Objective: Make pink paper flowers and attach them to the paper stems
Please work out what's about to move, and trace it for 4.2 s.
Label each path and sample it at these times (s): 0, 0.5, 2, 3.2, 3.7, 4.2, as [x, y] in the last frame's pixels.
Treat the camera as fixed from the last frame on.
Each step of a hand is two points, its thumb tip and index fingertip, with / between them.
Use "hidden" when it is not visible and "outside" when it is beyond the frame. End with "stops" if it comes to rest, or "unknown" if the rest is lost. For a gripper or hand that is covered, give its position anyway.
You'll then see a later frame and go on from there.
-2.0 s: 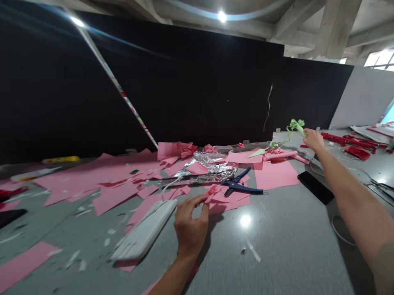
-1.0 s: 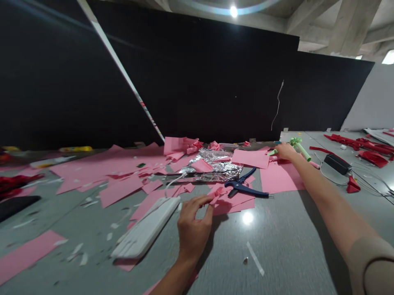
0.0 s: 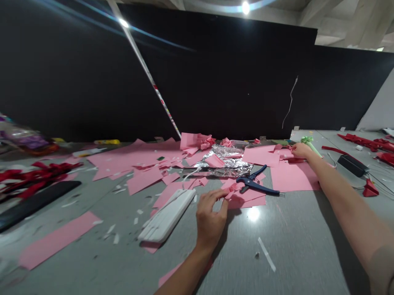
pink paper flower: [230, 188] [233, 193] [279, 231] [278, 234] [278, 230] [278, 229]
left hand: [225, 197]/[229, 195] [227, 197]/[231, 196] [275, 230]/[274, 233] [277, 231]/[275, 235] [275, 228]/[274, 233] [275, 228]/[273, 231]
right hand: [290, 153]/[291, 149] [289, 153]/[290, 151] [281, 232]/[279, 227] [280, 233]/[277, 230] [311, 198]/[308, 188] [303, 209]/[299, 200]

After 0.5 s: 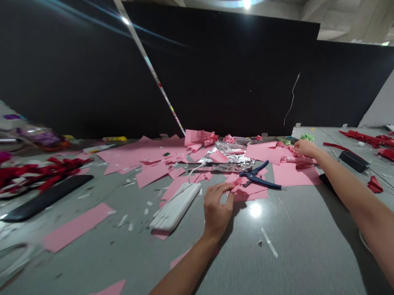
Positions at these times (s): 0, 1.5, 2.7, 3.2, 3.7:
pink paper flower: [238, 185] [281, 221] [280, 224] [280, 220] [280, 219]
left hand: [232, 189]/[235, 189] [278, 220]/[277, 223] [280, 221]/[278, 225] [277, 218]/[277, 223] [278, 218]/[276, 221]
right hand: [291, 149]/[292, 147] [284, 221]/[281, 218] [283, 222]/[280, 220] [313, 192]/[310, 182] [305, 201]/[301, 193]

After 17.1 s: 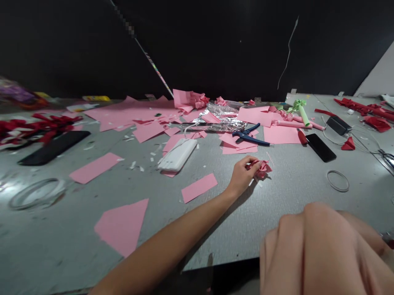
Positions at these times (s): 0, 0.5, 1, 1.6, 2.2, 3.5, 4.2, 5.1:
pink paper flower: [263, 170] [263, 170] [263, 169] [262, 170] [260, 164] [268, 169] [271, 174] [267, 205]
pink paper stem: [285, 124] [285, 124] [285, 124] [285, 124] [285, 124] [285, 75] [232, 73] [292, 176]
left hand: [262, 163]/[260, 165] [262, 163]/[261, 165] [261, 163]/[261, 165] [262, 164]/[262, 167] [258, 163]/[259, 164] [263, 168]/[267, 170] [267, 174]/[271, 174] [260, 200]/[264, 203]

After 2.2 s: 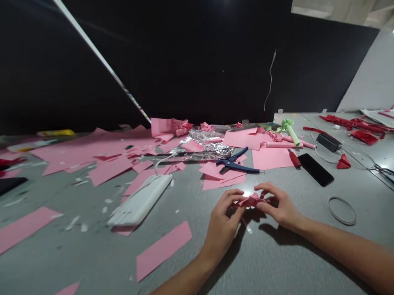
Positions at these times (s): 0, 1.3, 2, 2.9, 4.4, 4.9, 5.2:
pink paper flower: [251, 201] [260, 207] [264, 213] [262, 266] [248, 258] stops
pink paper stem: [274, 145] [268, 101] [201, 105] [290, 209] [295, 208] stops
thin roll of white tape: [342, 211] [342, 211] [342, 211] [342, 211] hidden [243, 208] [238, 207]
left hand: [247, 202]/[249, 202] [254, 208]/[259, 209] [260, 215]/[264, 214] [251, 263]/[256, 266] [230, 259]/[235, 269] unknown
right hand: [257, 202]/[255, 194] [280, 104]/[275, 104] [230, 107]/[224, 112] [304, 213]/[295, 207] unknown

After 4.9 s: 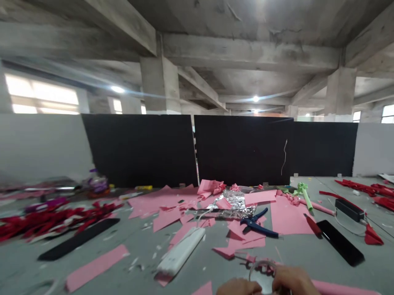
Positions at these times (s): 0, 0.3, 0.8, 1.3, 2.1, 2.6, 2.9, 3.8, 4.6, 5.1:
thin roll of white tape: [263, 276] [258, 276] [260, 276] [259, 271] [265, 267] [265, 268] [260, 267] [282, 236] [274, 242] [274, 242]
small piece of white tape: hidden hidden hidden hidden hidden hidden hidden [250, 258] [261, 278] [263, 281]
right hand: outside [259, 291]/[263, 292] outside outside [263, 291]/outside [261, 286]/outside [262, 285]/outside [280, 250]/[284, 258] [262, 280]/[264, 284] [264, 278]/[269, 285]

